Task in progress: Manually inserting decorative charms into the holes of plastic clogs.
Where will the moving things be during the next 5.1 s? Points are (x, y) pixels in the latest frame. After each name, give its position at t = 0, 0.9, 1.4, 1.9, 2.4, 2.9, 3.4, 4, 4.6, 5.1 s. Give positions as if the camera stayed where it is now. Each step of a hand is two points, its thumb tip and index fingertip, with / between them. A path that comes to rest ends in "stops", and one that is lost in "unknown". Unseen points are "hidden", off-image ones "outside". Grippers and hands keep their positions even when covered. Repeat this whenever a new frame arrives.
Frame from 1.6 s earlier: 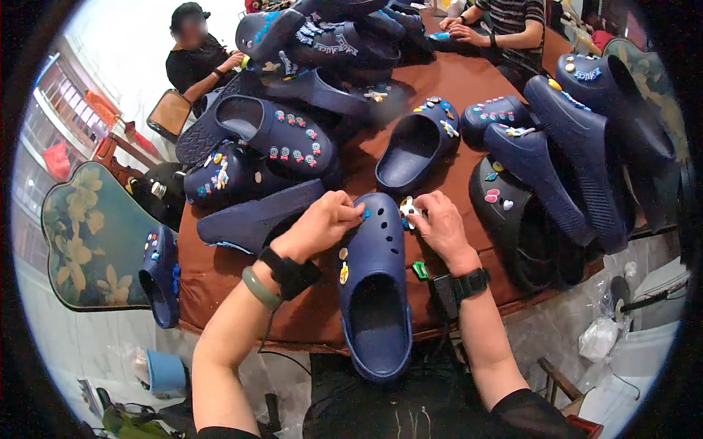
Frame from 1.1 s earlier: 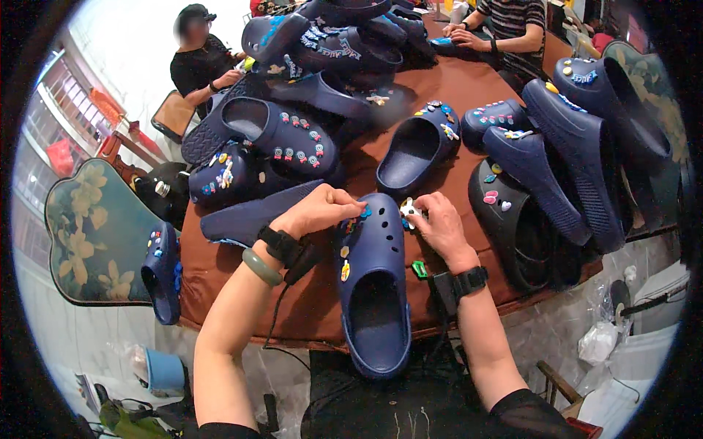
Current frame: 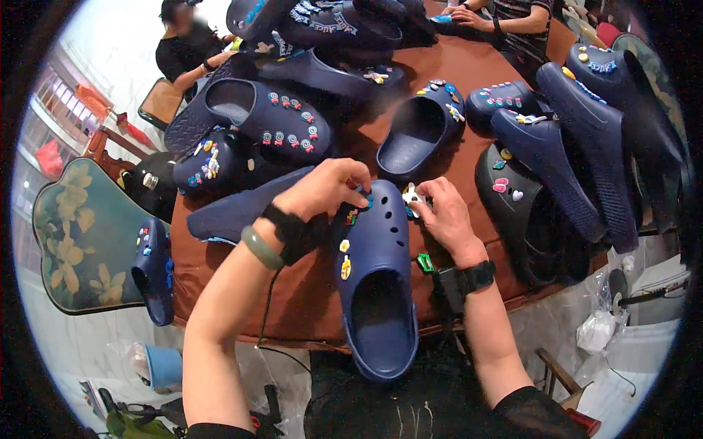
white bunny charm: (412, 196) (411, 198) (411, 199) (413, 198) (412, 199) (412, 197) (412, 197) (412, 196) (406, 199) (400, 216)
left hand: (364, 207)/(366, 191) (368, 205)/(361, 194) (355, 197)/(355, 196) (364, 199)/(349, 197) (363, 188)/(351, 195) (367, 196)/(352, 189) (360, 190)/(350, 197) (356, 185)/(358, 182) (335, 286)/(334, 270) (349, 294)/(345, 285)
right hand: (413, 203)/(421, 194) (413, 211)/(421, 195) (410, 209)/(419, 197) (410, 209)/(420, 196) (409, 209)/(420, 197) (409, 207)/(419, 196) (408, 208)/(419, 196) (409, 207)/(419, 197) (411, 206)/(411, 196) (416, 220)/(407, 211)

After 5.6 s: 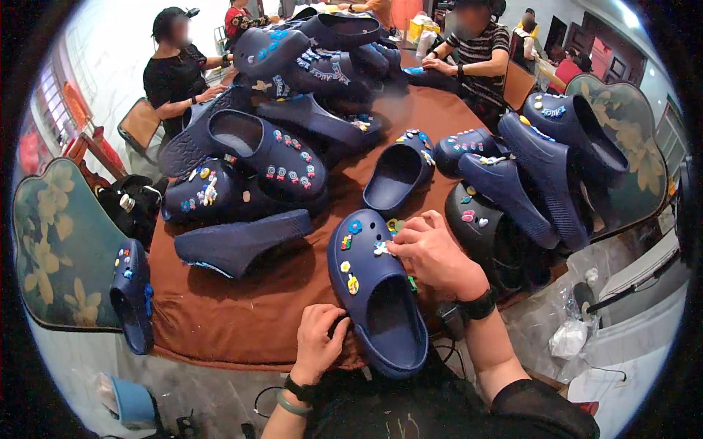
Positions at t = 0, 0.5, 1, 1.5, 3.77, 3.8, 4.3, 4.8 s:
blue flower charm: hidden hidden hidden (398, 237) (378, 222) stops
left hand: (346, 322)/(342, 314) (337, 320)/(336, 316) (381, 294)/(377, 259) (377, 297)/(387, 262) (363, 241)/(362, 239) (365, 240)/(362, 239) (339, 219)/(340, 213) (351, 227)/(350, 215)
right hand: (405, 259)/(389, 251) (403, 210)/(400, 205) (378, 234)/(381, 243) (386, 217)/(382, 234) (376, 226)/(374, 223) stops

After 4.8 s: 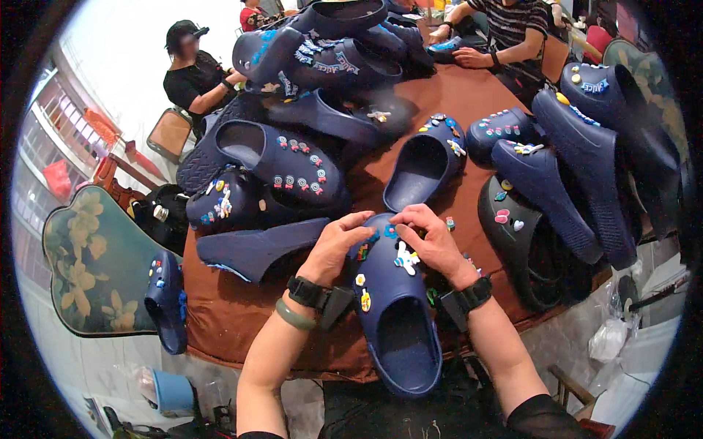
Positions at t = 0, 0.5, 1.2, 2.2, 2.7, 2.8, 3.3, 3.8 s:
navy clog with heel strap: (397, 302) (395, 302) (398, 302) (415, 297) (410, 298) (415, 298) (411, 294) (393, 297)
left hand: (371, 232)/(373, 216) (377, 238)/(372, 218) (372, 234)/(371, 212) (384, 263)/(369, 229) (376, 263)/(365, 228) (380, 264)/(370, 228) (364, 249)/(370, 227) (398, 321)/(354, 271)
right hand: (396, 231)/(395, 223) (394, 233)/(393, 223) (397, 230)/(394, 222) (396, 234)/(392, 223) (389, 230)/(386, 220) (395, 228)/(395, 218) (467, 228)/(463, 227) (438, 246)/(440, 243)

